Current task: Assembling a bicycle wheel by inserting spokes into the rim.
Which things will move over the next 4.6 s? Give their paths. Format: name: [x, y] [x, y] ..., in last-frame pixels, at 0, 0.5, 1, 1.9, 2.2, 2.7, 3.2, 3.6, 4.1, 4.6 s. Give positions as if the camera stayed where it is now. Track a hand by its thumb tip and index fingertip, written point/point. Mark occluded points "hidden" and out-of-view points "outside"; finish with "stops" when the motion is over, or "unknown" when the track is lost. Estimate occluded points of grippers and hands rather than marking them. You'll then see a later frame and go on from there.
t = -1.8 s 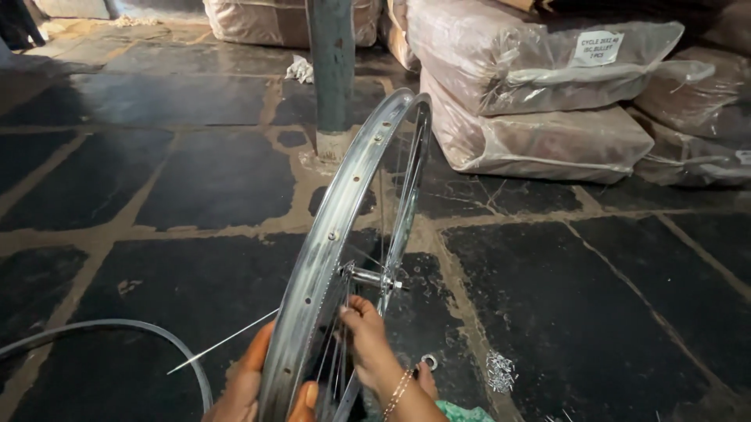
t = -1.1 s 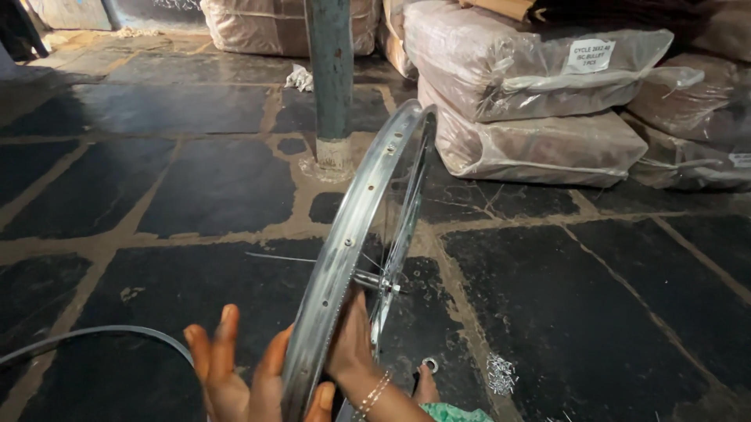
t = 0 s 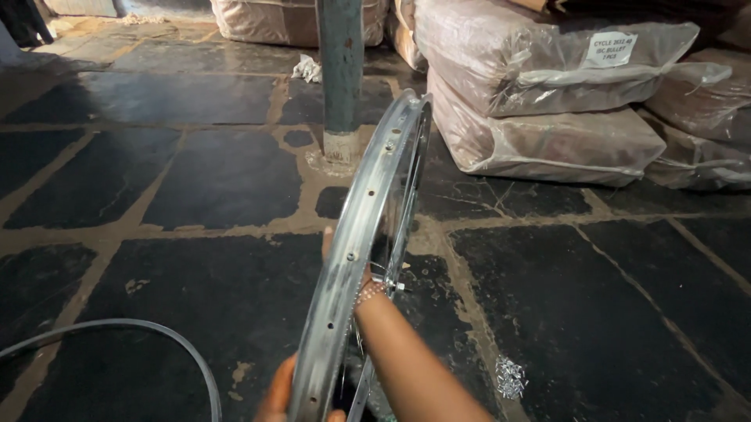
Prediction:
silver bicycle wheel with hub and spokes: [361, 264] [361, 257] [353, 262] [355, 255] [353, 258] [344, 257] [346, 260] [349, 256] [345, 258] [367, 256]
left hand: [337, 402]/[313, 343] [312, 374]/[293, 339] [301, 382]/[262, 328] [311, 369]/[283, 325] [318, 372]/[293, 345] [319, 389]/[320, 365] [305, 381]/[310, 358] [313, 376]/[312, 351] [315, 385]/[312, 360] [314, 379]/[324, 337]
right hand: [326, 229]/[335, 235] outside/[301, 397] [378, 390]/[382, 361] [325, 407]/[336, 338] [331, 366]/[335, 350] [359, 308]/[366, 296] [358, 339]/[358, 319] [334, 405]/[329, 401] [347, 339]/[345, 337] [360, 326]/[354, 323]

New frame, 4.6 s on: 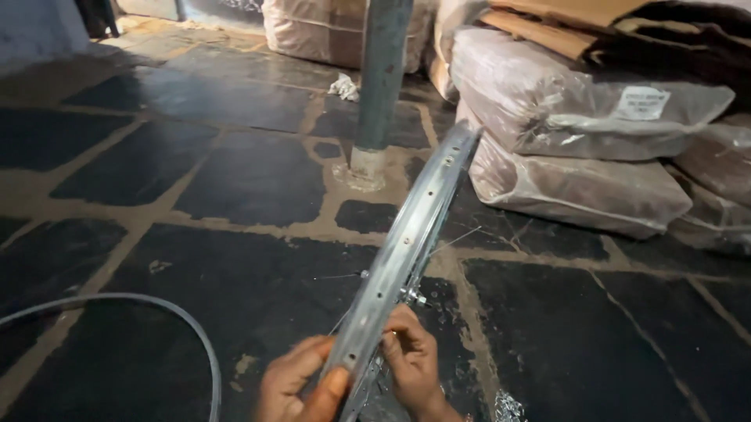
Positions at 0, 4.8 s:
left hand: [341, 374]/[352, 338] [381, 397]/[387, 377]
right hand: [383, 335]/[377, 332] [522, 389]/[514, 376]

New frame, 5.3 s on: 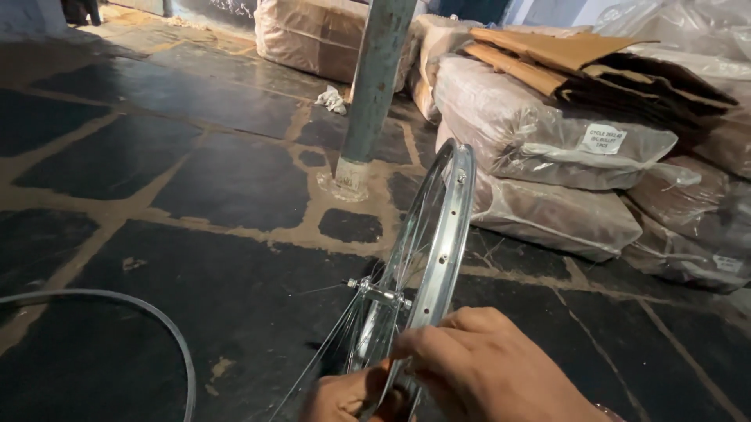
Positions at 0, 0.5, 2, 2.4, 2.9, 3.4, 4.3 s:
left hand: [399, 397]/[407, 366] [404, 398]/[409, 389] [403, 391]/[413, 361] [410, 396]/[408, 398] [396, 386]/[415, 374] [398, 382]/[415, 382] [389, 414]/[396, 362]
right hand: [418, 380]/[401, 359] [407, 388]/[402, 364] [456, 397]/[454, 389] [418, 383]/[432, 377] [400, 390]/[418, 401] [399, 390]/[415, 396] [385, 390]/[388, 374]

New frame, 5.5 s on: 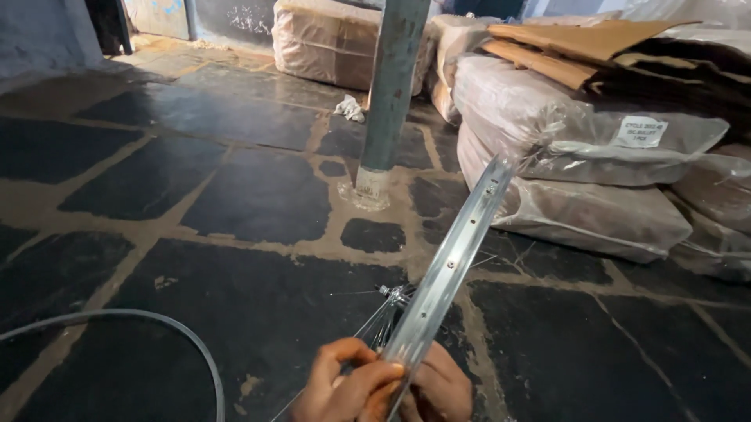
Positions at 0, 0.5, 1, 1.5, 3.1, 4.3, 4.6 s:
silver bicycle wheel with hub and spokes: [440, 287] [445, 288] [439, 286] [433, 298] [408, 290] [424, 289] [426, 290]
round metal spoke wrench: hidden hidden hidden hidden [452, 392] [408, 361] [405, 363]
right hand: [393, 380]/[386, 357] [412, 395]/[406, 360] [411, 386]/[405, 364] [405, 375]/[396, 353] [447, 407]/[454, 384] [409, 374]/[372, 338] [415, 373]/[377, 342]

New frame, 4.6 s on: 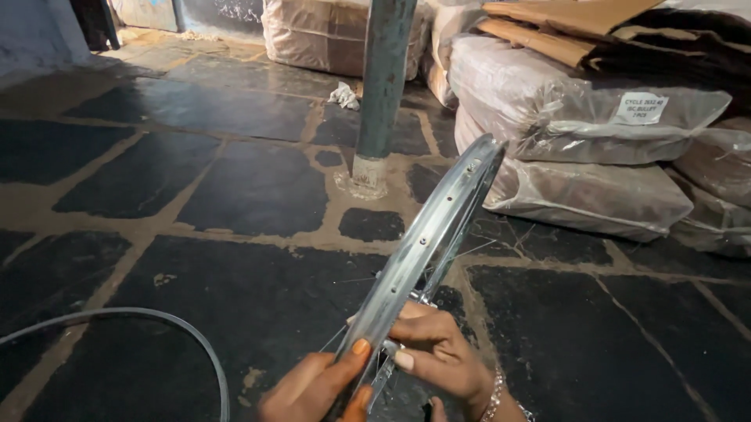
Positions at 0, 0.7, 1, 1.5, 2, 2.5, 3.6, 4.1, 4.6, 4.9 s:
round metal spoke wrench: [395, 352] [391, 345] [394, 346] [400, 347] [397, 361] hidden [434, 356] [434, 356] [411, 346] [398, 353]
left hand: [363, 383]/[362, 345] [367, 378]/[367, 351] [374, 384]/[375, 351] [373, 384]/[375, 344] [366, 392]/[369, 351] [362, 393]/[364, 370] [362, 386]/[361, 347] stops
right hand: [405, 362]/[366, 331] [386, 353]/[377, 328] [391, 333]/[372, 315] [401, 355]/[370, 326] [399, 366]/[357, 340] [377, 374]/[403, 324] [419, 375]/[465, 330] [419, 373]/[463, 330] [401, 373]/[413, 321] [386, 369]/[381, 327]

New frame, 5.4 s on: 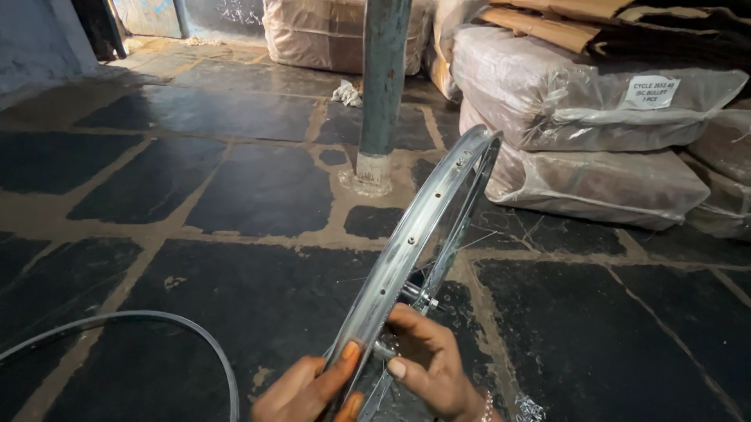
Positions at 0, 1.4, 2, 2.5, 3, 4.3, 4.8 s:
silver bicycle wheel with hub and spokes: [408, 272] [413, 273] [416, 272] [425, 272] [424, 270] [446, 281] [430, 286]
left hand: [357, 386]/[356, 347] [360, 389]/[362, 355] [360, 395]/[363, 364] [366, 403]/[371, 367] [361, 405]/[367, 370] [382, 377]/[378, 342] [370, 405]/[366, 367]
right hand: [397, 365]/[375, 318] [386, 371]/[364, 347] [390, 359]/[362, 347] [372, 373]/[357, 349] [376, 388]/[369, 333] [380, 370]/[379, 349] [405, 363]/[419, 349]

